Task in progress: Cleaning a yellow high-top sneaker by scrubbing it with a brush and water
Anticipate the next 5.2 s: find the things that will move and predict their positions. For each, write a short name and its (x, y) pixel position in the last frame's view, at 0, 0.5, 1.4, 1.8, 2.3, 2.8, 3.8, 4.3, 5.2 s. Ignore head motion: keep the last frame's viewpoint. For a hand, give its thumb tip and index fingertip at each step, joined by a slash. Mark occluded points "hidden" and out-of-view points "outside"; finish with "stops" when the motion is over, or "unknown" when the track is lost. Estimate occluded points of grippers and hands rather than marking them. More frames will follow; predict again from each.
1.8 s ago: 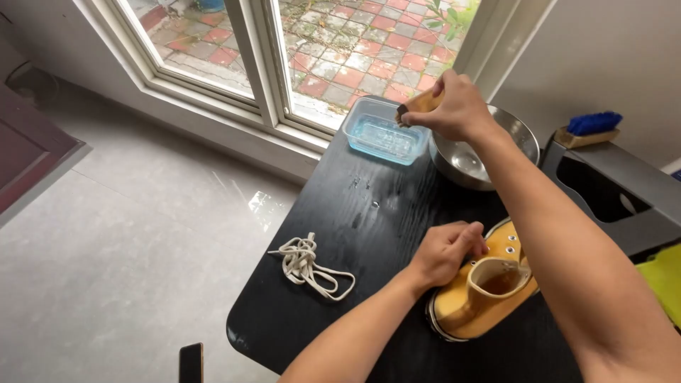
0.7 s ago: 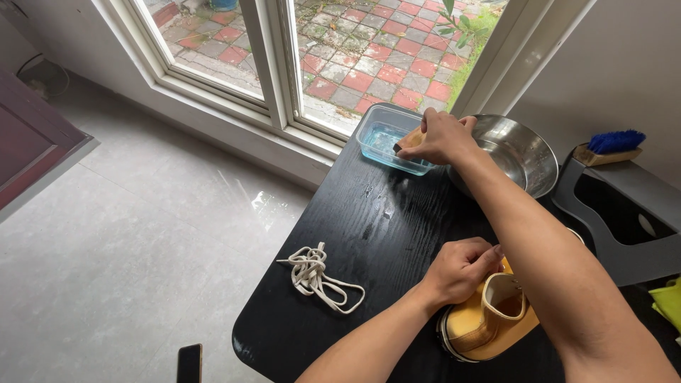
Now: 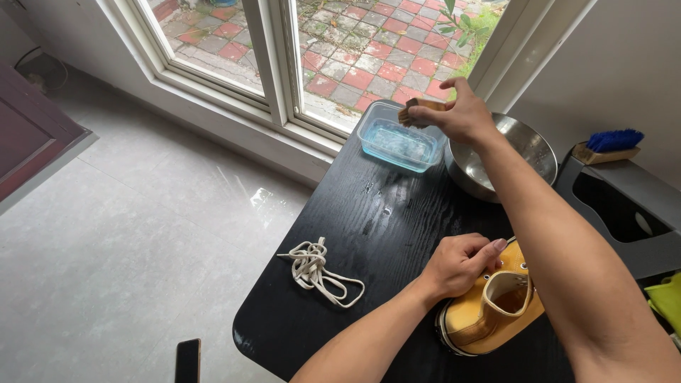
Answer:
wooden brush with brown bristles: (426, 110) (437, 89) (433, 100) (423, 96) (423, 101) (452, 95) (652, 273) outside (606, 287)
yellow high-top sneaker: (500, 299) (500, 299) (500, 299) (500, 299) (500, 299) (500, 299) (500, 299) (549, 323) (584, 348)
left hand: (502, 240)/(492, 272) (500, 238)/(492, 271) (495, 234)/(492, 267) (497, 236)/(489, 267) (497, 238)/(484, 269) (496, 241)/(483, 265) (496, 339)/(477, 338) outside outside
right hand: (408, 111)/(443, 89) (438, 75)/(463, 71) (414, 105)/(444, 61) (410, 124)/(427, 55) (407, 133)/(414, 85) (454, 84)/(486, 72) outside/(665, 265) outside (603, 308)/(606, 261)

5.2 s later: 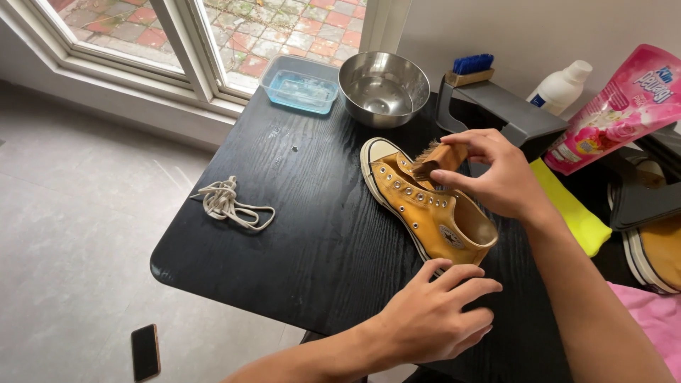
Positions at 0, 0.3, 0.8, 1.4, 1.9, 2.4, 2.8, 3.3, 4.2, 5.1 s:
wooden brush with brown bristles: (441, 161) (429, 164) (423, 167) (534, 245) (517, 241) (480, 231) (484, 223) (540, 194) (411, 190) (394, 169)
yellow high-top sneaker: (428, 210) (428, 210) (428, 210) (422, 202) (422, 200) (411, 185) (399, 184) (422, 195) (315, 155) (318, 156)
left hand: (487, 322)/(475, 320) (491, 330)/(478, 326) (486, 367)/(472, 363) (459, 244)/(469, 238) (477, 225)/(468, 221) (449, 209)/(432, 218) (432, 206)/(416, 216) (466, 244)/(444, 241) (364, 165)/(356, 174) (366, 154)/(363, 160)
right hand: (437, 175)/(442, 143) (423, 195)/(424, 147) (417, 205)/(415, 134) (520, 281)/(562, 246) (495, 271)/(532, 236) (466, 260)/(490, 220) (477, 255)/(499, 216) (531, 220)/(562, 190) (399, 226)/(426, 175) (379, 206)/(401, 153)

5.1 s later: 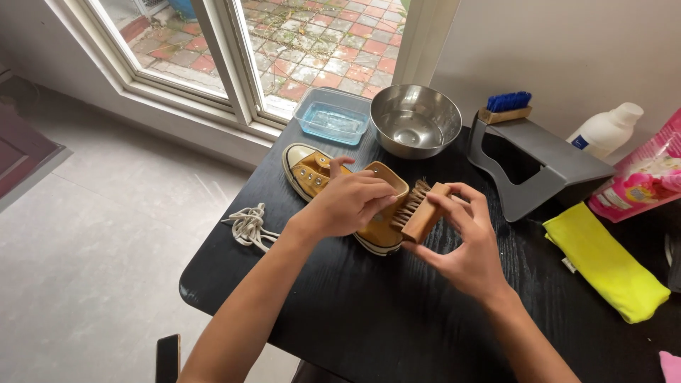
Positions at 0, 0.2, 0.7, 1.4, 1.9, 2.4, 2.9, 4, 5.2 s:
wooden brush with brown bristles: (420, 212) (420, 218) (417, 213) (430, 196) (416, 218) (410, 237) (410, 231) (420, 209) (440, 185)
right hand: (403, 248)/(429, 196) (409, 260)/(429, 197) (404, 249)/(433, 186) (412, 230)/(459, 165) (406, 255)/(429, 187) (414, 269)/(409, 206) (410, 268)/(416, 198) (406, 245)/(440, 176) (421, 212)/(453, 172)

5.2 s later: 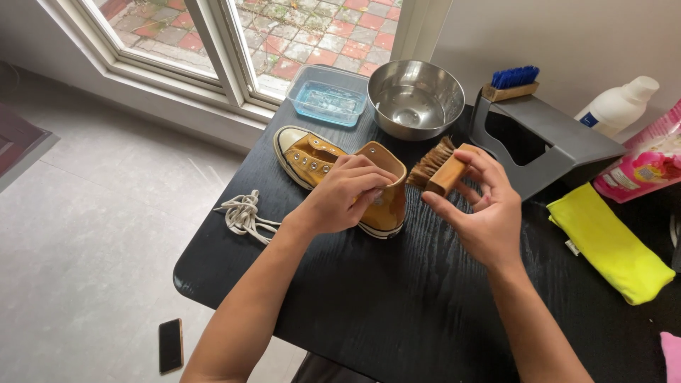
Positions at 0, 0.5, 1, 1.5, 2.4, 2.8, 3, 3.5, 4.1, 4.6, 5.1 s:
wooden brush with brown bristles: (443, 170) (419, 186) (421, 220) (407, 210) (409, 212) (427, 192) (429, 202) (430, 204) (434, 197) stops
left hand: (384, 188)/(391, 190) (386, 192)/(391, 192) (379, 191)/(387, 194) (370, 205)/(371, 206) (363, 204)/(363, 202) (380, 187)/(391, 183) (388, 188)/(397, 186) stops
right hand: (422, 199)/(457, 156) (397, 225)/(433, 165) (415, 258)/(414, 205) (398, 252)/(400, 193) (399, 254)/(401, 199) (408, 232)/(427, 174) (413, 239)/(426, 189) (417, 239)/(435, 179) (420, 233)/(431, 181) (426, 225)/(437, 178) (422, 231)/(430, 183)

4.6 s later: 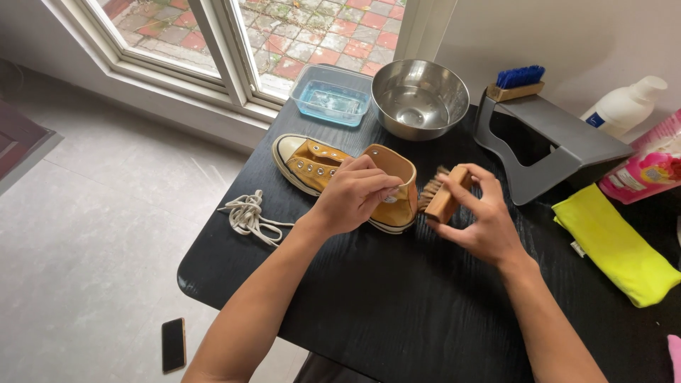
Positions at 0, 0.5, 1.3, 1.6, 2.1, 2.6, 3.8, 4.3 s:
wooden brush with brown bristles: (444, 194) (441, 197) (433, 182) (433, 202) (434, 205) (432, 196) (473, 221) (475, 218)
yellow high-top sneaker: (346, 181) (346, 180) (345, 182) (346, 181) (345, 180) (346, 182) (362, 201) (384, 209)
left hand: (393, 187)/(403, 185) (393, 187)/(402, 186) (394, 188)/(403, 185) (395, 189)/(404, 186) (397, 190)/(403, 188) (396, 191)/(403, 189) (421, 199)/(412, 198) (453, 200)/(451, 187)
right hand: (430, 225)/(442, 178) (426, 232)/(435, 184) (415, 219)/(438, 162) (419, 238)/(425, 187) (420, 240)/(425, 188) (418, 232)/(429, 183) (441, 256)/(505, 197) (442, 251)/(514, 197)

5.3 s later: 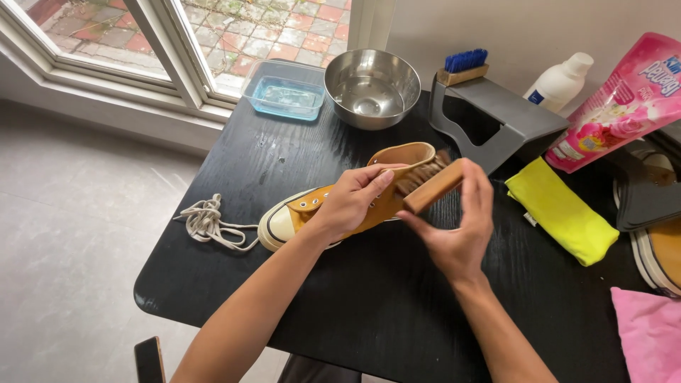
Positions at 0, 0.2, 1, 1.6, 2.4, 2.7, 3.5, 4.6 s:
wooden brush with brown bristles: (430, 184) (401, 204) (385, 220) (430, 101) (288, 69) (287, 82) (288, 66) (293, 33)
yellow high-top sneaker: (346, 202) (345, 202) (341, 202) (332, 202) (337, 211) (337, 211) (336, 210) (329, 211)
left hand: (392, 171)/(409, 163) (387, 167)/(405, 158) (384, 165)/(403, 160) (391, 187)/(395, 181) (378, 194)/(371, 203) (375, 197)/(370, 204) (376, 189)/(368, 200) (383, 193)/(373, 202)
right hand: (398, 215)/(464, 163) (378, 240)/(420, 180) (366, 255)/(402, 196) (420, 119)/(452, 89) (266, 75)/(305, 62) (267, 88)/(304, 67) (265, 70)/(301, 43) (281, 18)/(325, 8)

